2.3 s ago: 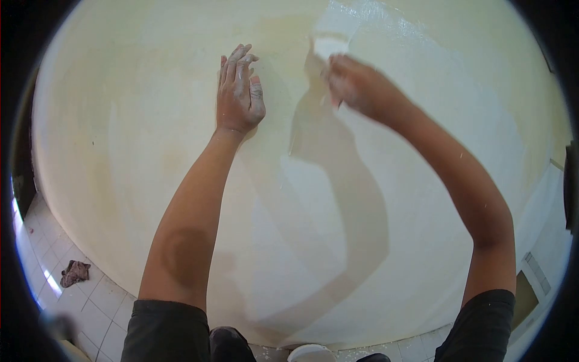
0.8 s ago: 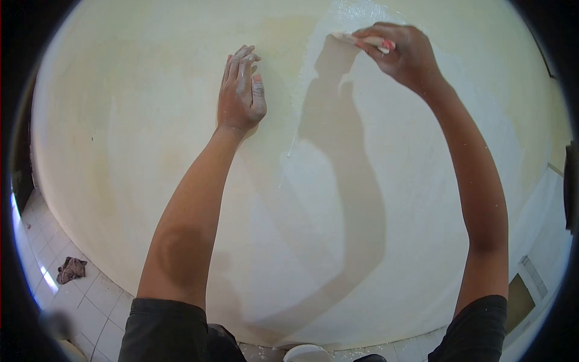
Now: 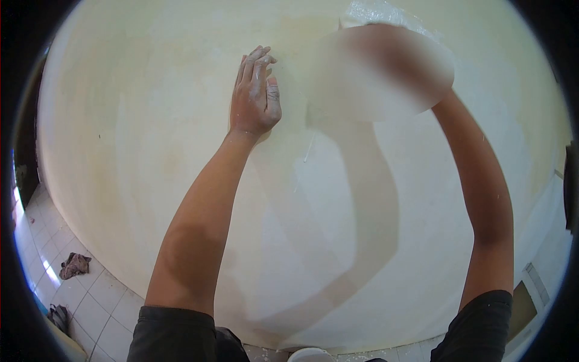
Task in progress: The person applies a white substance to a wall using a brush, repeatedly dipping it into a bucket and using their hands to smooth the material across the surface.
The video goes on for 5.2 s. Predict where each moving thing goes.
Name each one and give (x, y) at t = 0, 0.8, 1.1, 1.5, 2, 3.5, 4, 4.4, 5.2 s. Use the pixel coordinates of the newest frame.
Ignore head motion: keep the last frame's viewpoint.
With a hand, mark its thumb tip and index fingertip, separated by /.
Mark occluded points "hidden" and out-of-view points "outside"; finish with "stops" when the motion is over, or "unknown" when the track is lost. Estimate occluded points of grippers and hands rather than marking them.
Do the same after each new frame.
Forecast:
white paint brush: hidden (372, 19) (328, 144) (334, 146) (377, 11) (317, 201) (325, 134) (330, 130) (332, 154)
left hand: (269, 76)/(274, 58) (271, 79)/(277, 63) (272, 76)/(275, 63) (281, 78)/(285, 64) stops
right hand: (366, 46)/(359, 40) (370, 27)/(369, 27) (331, 169)/(335, 147) (338, 152)/(338, 148) (377, 9)/(377, 12) (318, 232)/(314, 219) (317, 134)/(319, 132) (326, 176)/(324, 156) outside/(370, 2)

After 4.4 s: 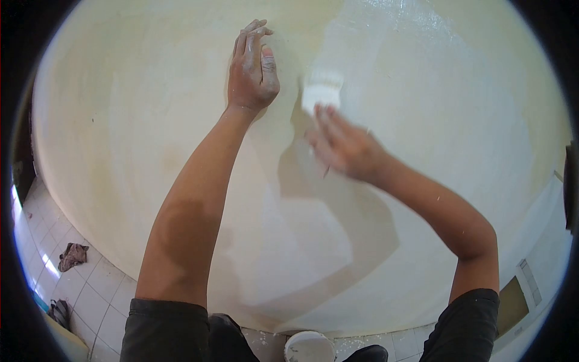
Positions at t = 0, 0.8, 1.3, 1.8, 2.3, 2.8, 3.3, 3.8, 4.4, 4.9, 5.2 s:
white paint brush: (322, 102) (324, 128) (324, 146) outside (372, 104) (352, 92) (331, 81) (321, 113) (308, 152) outside outside
left hand: (268, 47)/(271, 33) (269, 49)/(273, 33) (271, 54)/(276, 36) (272, 55)/(279, 37) (277, 58)/(285, 41) (274, 58)/(283, 41) (275, 52)/(276, 35) (268, 52)/(271, 35) (269, 48)/(270, 33) (267, 59)/(272, 41) (270, 60)/(275, 40)
right hand: (318, 151)/(315, 130) outside (342, 166)/(334, 162) outside (377, 108)/(373, 107) outside (347, 92)/(336, 90) outside (319, 166)/(310, 167) outside outside

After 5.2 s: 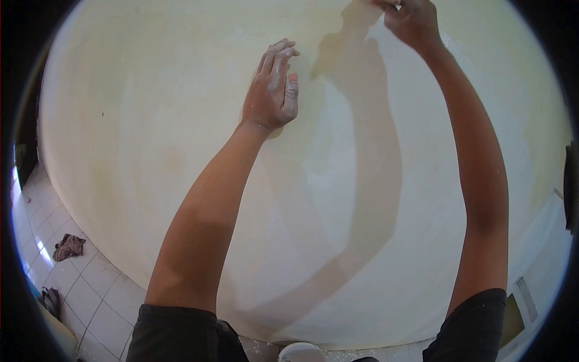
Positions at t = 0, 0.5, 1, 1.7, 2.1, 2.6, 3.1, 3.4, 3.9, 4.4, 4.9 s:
white paint brush: (384, 4) (316, 202) (360, 54) (316, 181) (352, 57) (300, 223) (368, 12) (331, 104) (334, 163) (308, 169) (336, 95)
left hand: (292, 74)/(298, 55) (284, 73)/(291, 52) (289, 70)/(290, 52) (288, 69)/(290, 51) (287, 70)/(291, 52) (287, 72)/(291, 53) (286, 71)/(291, 53) (285, 74)/(289, 54) (287, 78)/(294, 57) (250, 166)/(256, 133) (247, 169)/(253, 135)
right hand: outside/(380, 2) (328, 230)/(313, 220) (354, 59)/(351, 55) (319, 201)/(311, 192) (359, 66)/(344, 59) (303, 244)/(295, 237) outside (326, 139)/(320, 130) (328, 173)/(322, 168) (301, 207)/(293, 199) (346, 96)/(337, 90)

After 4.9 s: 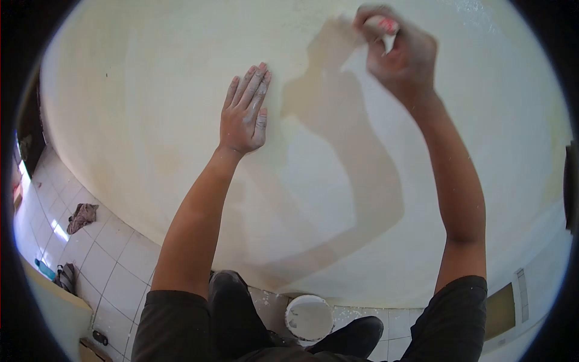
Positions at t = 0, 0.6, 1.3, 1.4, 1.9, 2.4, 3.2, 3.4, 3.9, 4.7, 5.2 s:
white paint brush: (364, 29) (321, 221) (336, 314) (340, 313) (335, 315) (329, 309) (323, 315) (322, 316) (310, 319) (292, 323) (288, 320)
white paint bucket: (308, 318) (308, 318) (308, 318) (308, 318) (308, 318) (308, 318) (308, 318) (308, 318) (308, 318) (309, 320) (295, 320)
black plastic stool: hidden hidden (279, 346) (279, 346) (279, 346) (283, 343) (236, 341) stops
left hand: (262, 107)/(269, 72) (251, 179)/(254, 149) (316, 312)/(317, 305) (318, 315)/(318, 309) (312, 318)/(311, 313) (296, 352)/(281, 334) (249, 350)/(241, 333) (242, 354)/(242, 336) (249, 344)/(255, 331) (255, 339)/(258, 330) (257, 337)/(258, 328)
right hand: (374, 32)/(365, 24) (323, 237)/(325, 233) (338, 312)/(338, 312) (341, 310)/(342, 310) (343, 309)/(343, 310) (332, 309)/(331, 308) (320, 317)/(320, 317) (321, 317)/(322, 317) (314, 323)/(314, 324) (293, 324)/(293, 323) (289, 319)/(287, 320)

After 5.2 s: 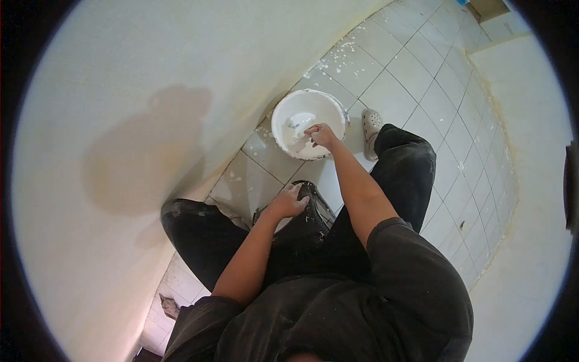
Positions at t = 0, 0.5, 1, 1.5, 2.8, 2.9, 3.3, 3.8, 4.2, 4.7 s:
white paint brush: (304, 133) (297, 144) (302, 139) (298, 140) (289, 130) (285, 121) (263, 80) (81, 259) hidden hidden
white paint bucket: (309, 124) (305, 130) (302, 134) stops
left hand: (308, 199)/(297, 184) (308, 198)/(298, 184) (307, 197)/(296, 185) (307, 199)/(298, 189) (302, 195)/(291, 186) (302, 198)/(292, 187) (301, 202)/(291, 186) (206, 244)/(185, 215) unknown
right hand: (304, 131)/(304, 134) (298, 144)/(300, 144) (307, 133)/(307, 137) (305, 136)/(304, 135) (301, 126)/(296, 134) (306, 121)/(299, 128) (306, 97)/(285, 96) (207, 299)/(173, 260) unknown

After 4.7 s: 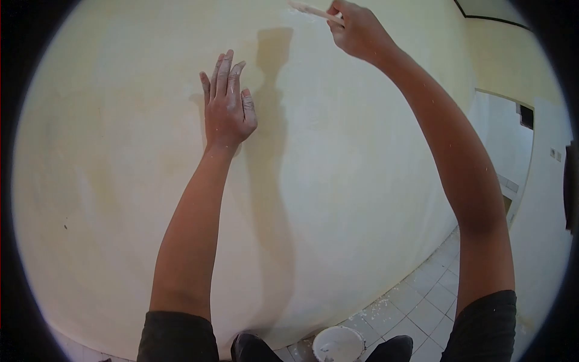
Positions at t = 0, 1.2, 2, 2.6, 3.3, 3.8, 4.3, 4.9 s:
white paint brush: (312, 11) (346, 125) (305, 23) (280, 50) (292, 33) (293, 86) (284, 68) (274, 119)
left hand: (240, 92)/(243, 63) (226, 101)/(224, 75) (222, 112)/(223, 85) (220, 115)/(221, 88) (221, 119)/(223, 90) (223, 123)/(222, 91) (221, 125)/(218, 92) (223, 127)/(220, 96)
right hand: (330, 21)/(334, 18) (362, 121)/(365, 117) (307, 25)/(308, 20) (286, 70)/(282, 61) (302, 24)/(299, 23) (308, 104)/(296, 91) (297, 65)/(288, 64) (297, 144)/(281, 134)

